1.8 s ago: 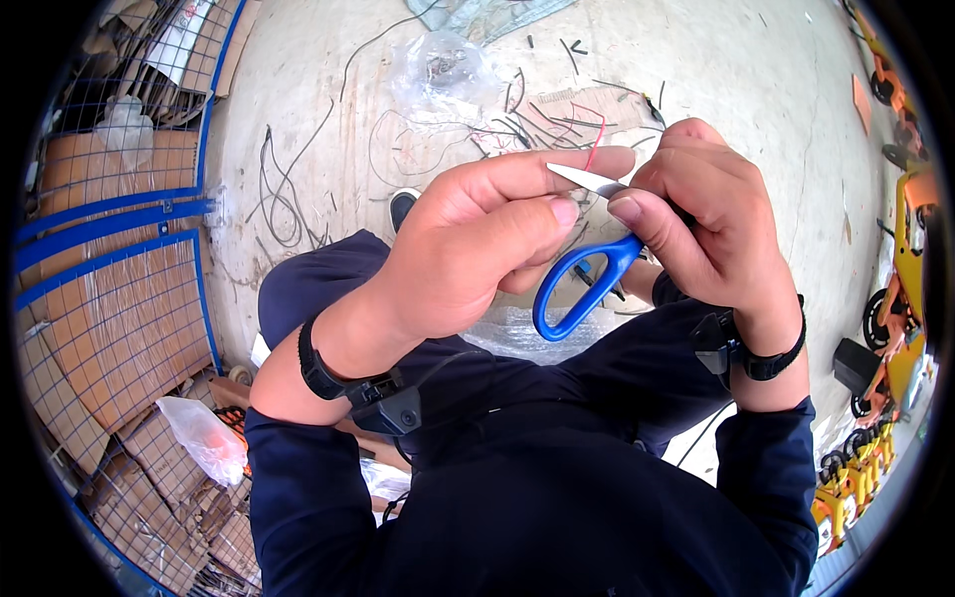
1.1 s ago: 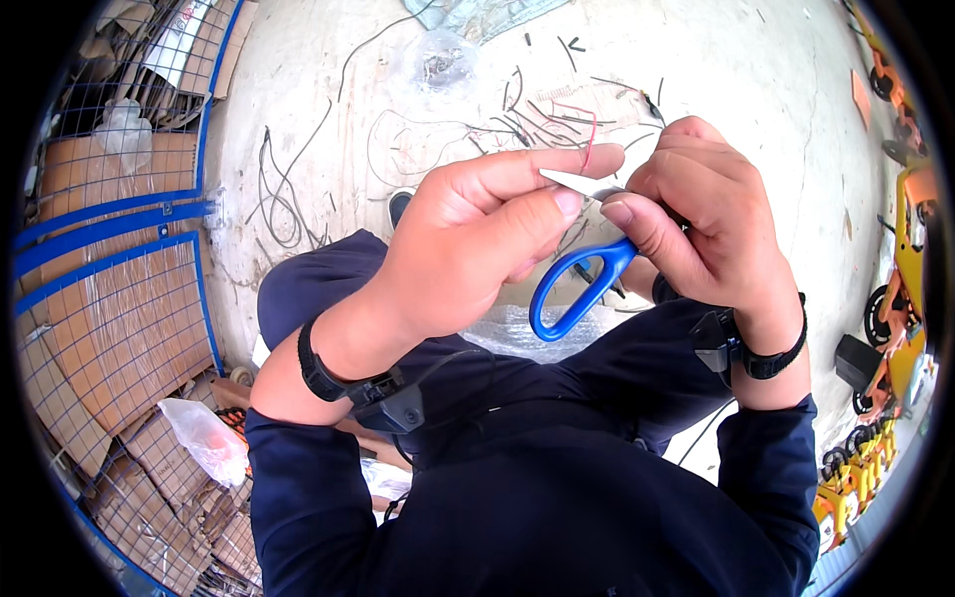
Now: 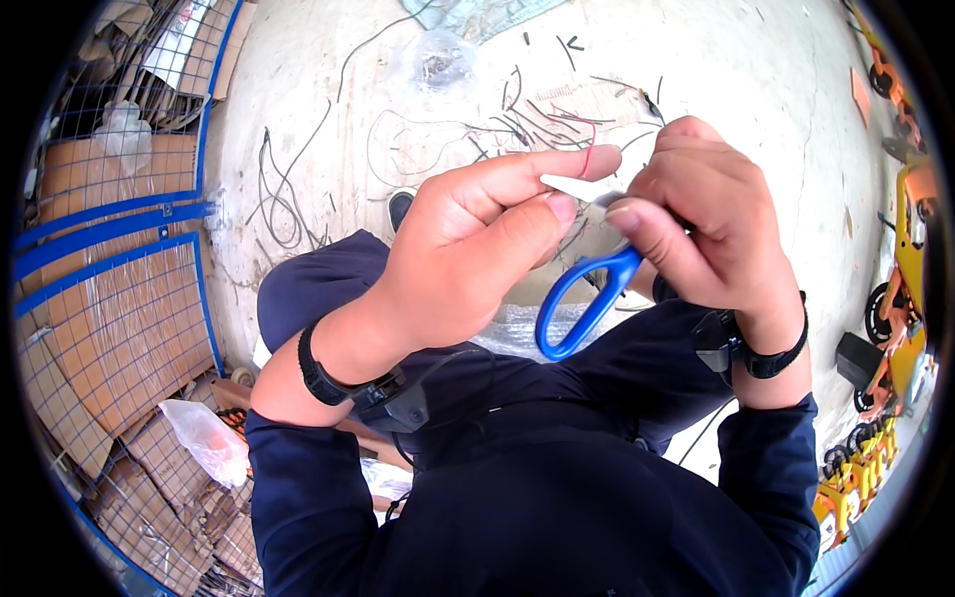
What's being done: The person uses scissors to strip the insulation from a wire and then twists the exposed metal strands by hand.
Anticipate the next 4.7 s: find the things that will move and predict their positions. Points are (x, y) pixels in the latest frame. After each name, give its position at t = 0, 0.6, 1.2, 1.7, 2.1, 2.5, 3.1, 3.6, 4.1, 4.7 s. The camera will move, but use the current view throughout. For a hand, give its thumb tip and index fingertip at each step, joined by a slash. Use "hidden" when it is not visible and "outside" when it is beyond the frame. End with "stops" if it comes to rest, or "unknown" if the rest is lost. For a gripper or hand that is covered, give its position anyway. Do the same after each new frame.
blue-handled scissors: (624, 231) (619, 207) (618, 233) (613, 223) (615, 211) (614, 228) (618, 209) (649, 164) (616, 132) (587, 210)
thin red wire: (589, 151) (592, 144) (571, 133) (591, 151) (587, 142) (578, 144) (583, 139) (579, 136) (547, 117) (531, 121)
left hand: (561, 209)/(604, 170) (550, 208)/(606, 177) (549, 184)/(562, 151) (554, 191)/(591, 174) (548, 180)/(583, 171) (547, 177)/(587, 161) (556, 178)/(592, 163) (547, 165)/(579, 154) (518, 138)/(561, 135) (501, 146)/(523, 142)
right hand: (629, 212)/(648, 209) (625, 183)/(644, 184) (617, 221)/(641, 215) (619, 210)/(637, 208) (622, 188)/(639, 189) (621, 208)/(639, 206) (619, 196)/(639, 194) (647, 134)/(662, 155) (609, 149)/(620, 136) (593, 218)/(598, 212)

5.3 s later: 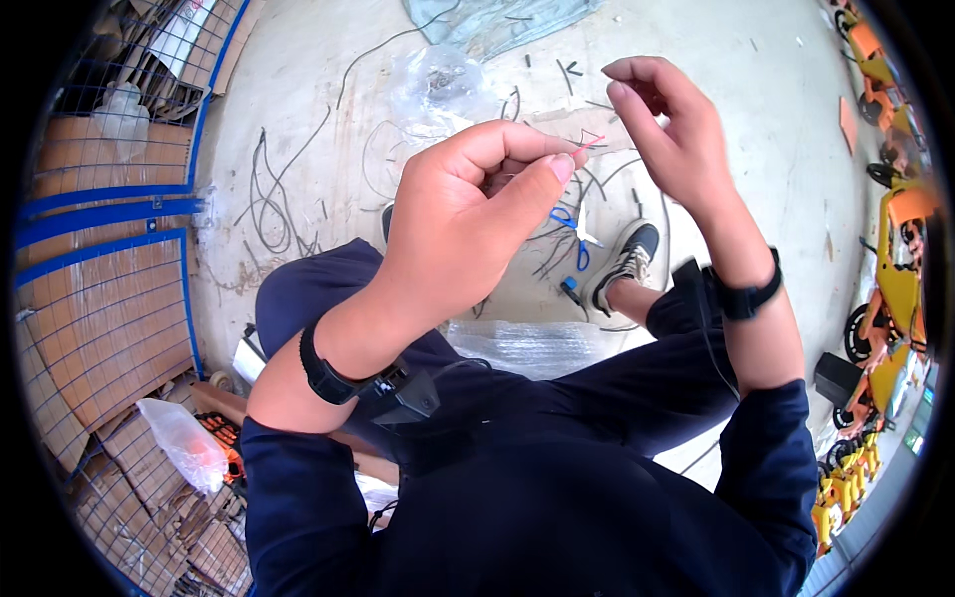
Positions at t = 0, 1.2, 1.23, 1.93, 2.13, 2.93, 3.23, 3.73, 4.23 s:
thin red wire: (588, 146) (636, 243) (633, 241) (623, 229) (621, 230) (623, 239) (618, 190) stops
left hand: (571, 167)/(578, 159) (600, 250)/(617, 237) (598, 249)/(615, 235) (593, 239)/(609, 226) (592, 238)/(608, 225) (601, 243)/(600, 238) (600, 193)/(602, 199) (601, 202)/(602, 203) (599, 221)/(607, 200)
right hand: (619, 96)/(614, 80) (650, 236)/(658, 230) (649, 236)/(656, 229) (637, 222)/(633, 222) (636, 222)/(631, 221) (642, 237)/(648, 224) (642, 220)/(650, 201) (631, 216)/(639, 200) (628, 211)/(640, 204)

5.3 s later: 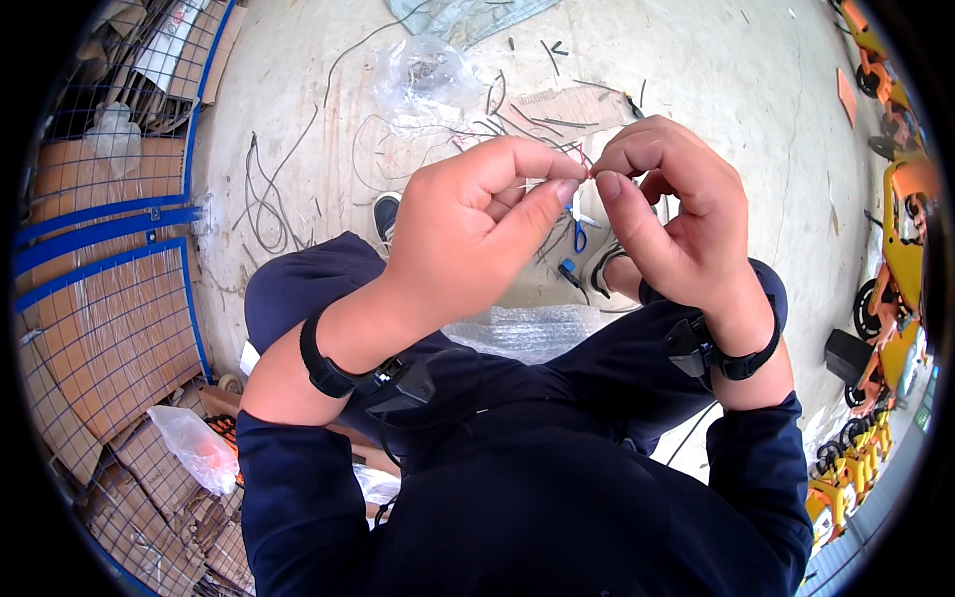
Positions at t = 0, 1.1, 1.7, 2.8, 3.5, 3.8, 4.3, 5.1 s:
blue-handled scissors: (577, 221) (577, 221) (577, 221) (577, 221) (577, 221) (577, 221) (575, 206) (584, 167)
thin red wire: (586, 166) (567, 164) (581, 170) (578, 172) (515, 151) (471, 118) (494, 139) (566, 137)
left hand: (557, 196)/(565, 174) (545, 184)/(550, 169) (561, 190)/(562, 175) (549, 188)/(550, 171) (500, 153)/(502, 162) (447, 124)/(459, 137) (465, 146)/(475, 160) (531, 155)/(557, 154)
right hand: (609, 185)/(613, 176) (582, 186)/(590, 173) (590, 180)/(603, 178) (609, 183)/(599, 168) (615, 105)/(619, 110) (578, 206)/(591, 198) (570, 221)/(582, 213) (633, 172)/(634, 183)

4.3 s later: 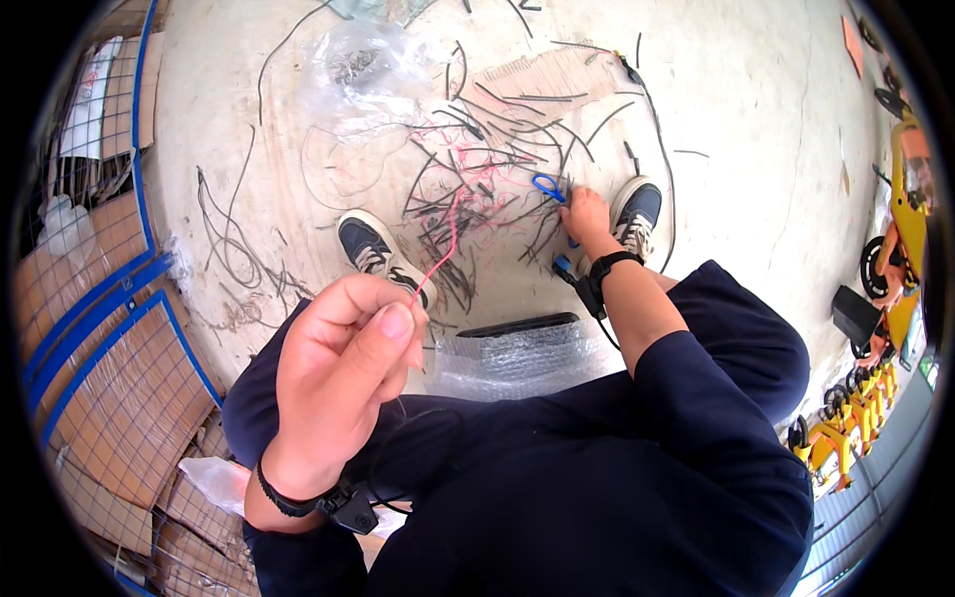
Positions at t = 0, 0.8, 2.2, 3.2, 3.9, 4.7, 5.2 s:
blue-handled scissors: (566, 199) outside outside outside outside outside outside
thin red wire: (434, 272) (537, 396) (584, 442) (580, 456) (571, 469) (555, 470) (563, 473)
left hand: (389, 313)/(412, 311) (479, 424)/(524, 389) (510, 465)/(578, 421) (515, 481)/(577, 431) (504, 495)/(559, 455) (481, 499)/(536, 463) (504, 500)/(564, 450)
right hand: (561, 207)/(575, 196) (638, 439)/(639, 420) (570, 454)/(611, 453) (593, 453)/(611, 443) (590, 468)/(611, 455) (663, 456)/(667, 441) (589, 474)/(605, 458)

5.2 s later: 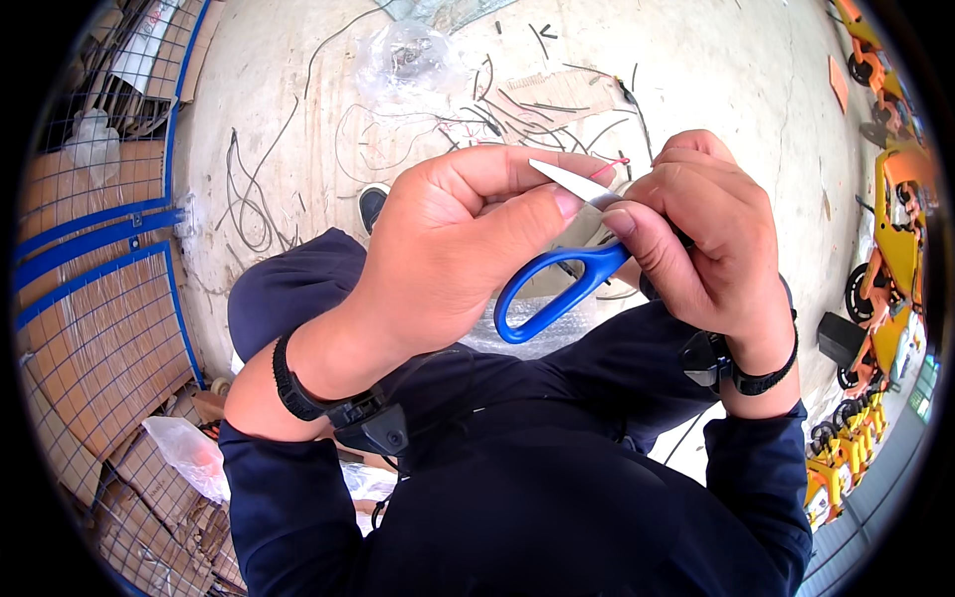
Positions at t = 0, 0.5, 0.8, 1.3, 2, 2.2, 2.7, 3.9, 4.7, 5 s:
blue-handled scissors: (612, 227) (616, 214) (619, 210) (664, 187) (607, 221) (607, 221) (608, 219) (700, 159) (635, 242) (616, 238)
thin red wire: (604, 169) (608, 158) (602, 151) (599, 140) (601, 173) (602, 175) (599, 178) (611, 198) (597, 172) (606, 176)
left hand: (562, 198)/(600, 173) (562, 188)/(598, 175) (559, 179)/(590, 170) (536, 174)/(573, 163) (555, 191)/(590, 179) (555, 188)/(588, 181) (550, 194)/(583, 186) (596, 237)/(606, 214) (568, 206)/(586, 184) (568, 218)/(590, 193)
right hand: (622, 218)/(631, 217) (622, 209)/(641, 213) (624, 204)/(643, 208) (668, 171)/(673, 178) (613, 216)/(631, 216) (613, 215)/(632, 216) (615, 212)/(631, 215) (631, 168)/(621, 159) (654, 225)/(641, 225) (623, 231)/(630, 232)

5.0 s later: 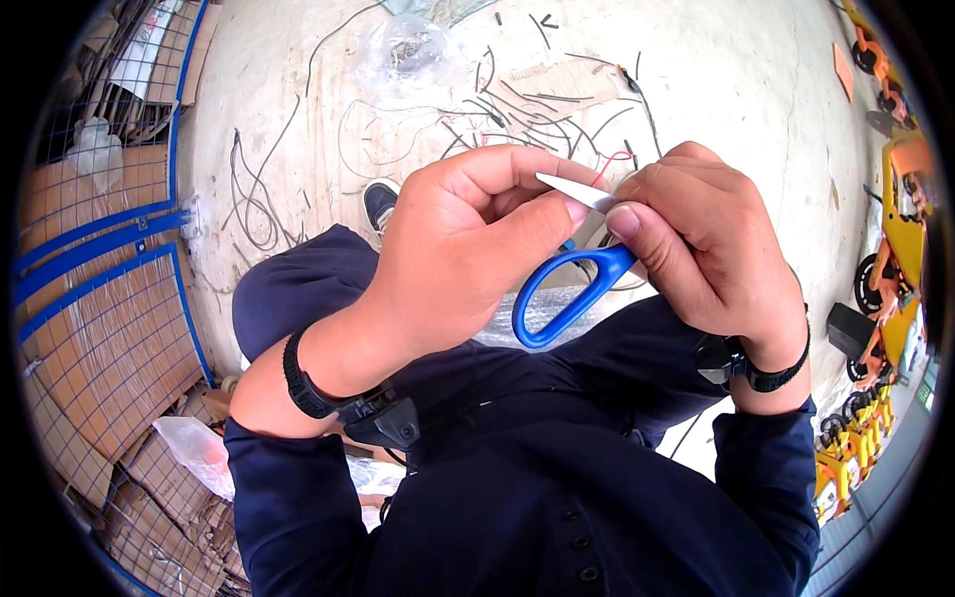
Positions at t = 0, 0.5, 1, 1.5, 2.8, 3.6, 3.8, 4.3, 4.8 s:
blue-handled scissors: (618, 230) (619, 226) (666, 172) (613, 225) (615, 227) (700, 157) (707, 162) (710, 176) (695, 140)
thin red wire: (606, 166) (608, 170) (599, 164) (602, 163) (600, 164) (617, 184) (624, 195) (627, 208) (610, 183)
left hand: (567, 209)/(590, 183) (573, 211)/(596, 183) (557, 188)/(575, 173) (555, 200)/(591, 178) (562, 196)/(595, 178) (570, 202)/(603, 195) (578, 227)/(602, 209) (602, 242)/(617, 209) (584, 214)/(596, 194)
right hand: (624, 222)/(632, 223) (629, 218)/(638, 212) (675, 151)/(677, 165) (619, 216)/(628, 215) (617, 214)/(630, 212) (637, 194)/(650, 167) (641, 173)/(639, 157) (641, 197)/(656, 193) (639, 214)/(643, 153)

